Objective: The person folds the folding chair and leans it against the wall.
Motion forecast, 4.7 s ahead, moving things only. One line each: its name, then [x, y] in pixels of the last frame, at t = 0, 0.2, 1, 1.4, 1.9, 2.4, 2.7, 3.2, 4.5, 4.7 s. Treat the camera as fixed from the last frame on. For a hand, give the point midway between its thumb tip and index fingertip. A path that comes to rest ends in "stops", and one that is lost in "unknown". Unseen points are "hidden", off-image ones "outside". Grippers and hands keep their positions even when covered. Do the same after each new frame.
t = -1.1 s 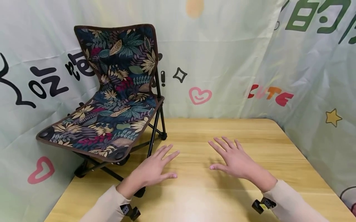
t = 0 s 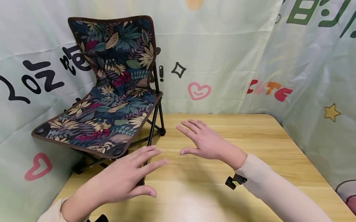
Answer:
left hand: [165, 180] [159, 170] [123, 146] [107, 139] [96, 137] [97, 138] [97, 138] [90, 136] [61, 134] [60, 134]
right hand: [181, 140] [177, 140] [152, 148] [132, 152] [123, 156] [125, 156] [125, 156] [120, 154] [111, 153] [111, 153]

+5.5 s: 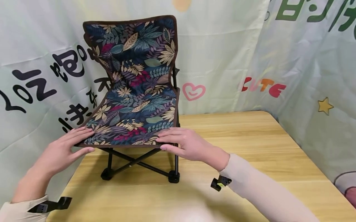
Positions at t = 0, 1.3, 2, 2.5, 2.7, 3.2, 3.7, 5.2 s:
leaf-patterned folding chair: [138, 100] [124, 101] [119, 102] [118, 102] [117, 101] [118, 100] stops
left hand: [96, 141] [90, 141] [87, 142] [85, 144] [82, 143] [79, 144] [79, 140] [88, 126]
right hand: [162, 145] [161, 143] [162, 143] [163, 144] [162, 143] [165, 142] [162, 141] [156, 125]

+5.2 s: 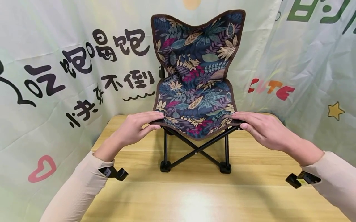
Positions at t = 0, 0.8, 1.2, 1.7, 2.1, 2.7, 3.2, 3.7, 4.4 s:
left hand: [164, 122] [166, 117] [168, 115] [170, 112] [173, 108] [183, 102] [191, 100] [195, 99] [195, 101]
right hand: [240, 122] [236, 118] [235, 115] [231, 111] [226, 108] [220, 101] [210, 98] [205, 97] [204, 98]

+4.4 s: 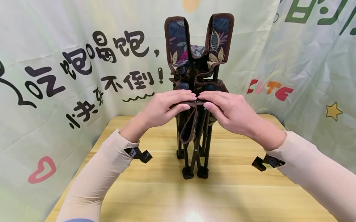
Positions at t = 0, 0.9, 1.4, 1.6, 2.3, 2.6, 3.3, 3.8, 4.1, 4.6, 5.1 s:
left hand: [196, 103] [190, 105] [175, 106] [170, 110] [167, 124] [168, 133] [170, 144] [173, 149] [176, 152] [178, 154] [180, 155]
right hand: [205, 100] [211, 102] [223, 106] [227, 113] [230, 128] [233, 131] [234, 142] [229, 150] [226, 153] [221, 155] [216, 157]

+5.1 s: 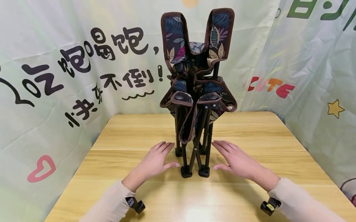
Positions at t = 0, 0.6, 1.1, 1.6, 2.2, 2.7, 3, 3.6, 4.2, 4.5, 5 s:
left hand: [179, 154] [183, 156] [185, 157] [185, 154] [185, 154] [185, 152] [185, 152] [185, 151] [185, 146] [186, 144] [186, 143]
right hand: [216, 156] [212, 156] [209, 155] [208, 153] [206, 153] [207, 153] [207, 153] [207, 153] [206, 148] [206, 146] [206, 145]

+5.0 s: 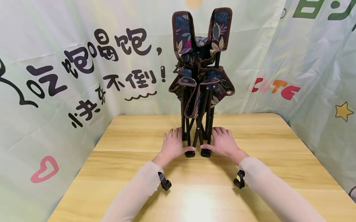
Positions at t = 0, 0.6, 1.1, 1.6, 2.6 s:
left hand: [190, 138] [190, 135] [190, 133] [191, 130] [191, 126]
right hand: [210, 139] [209, 135] [209, 133] [210, 130] [210, 125]

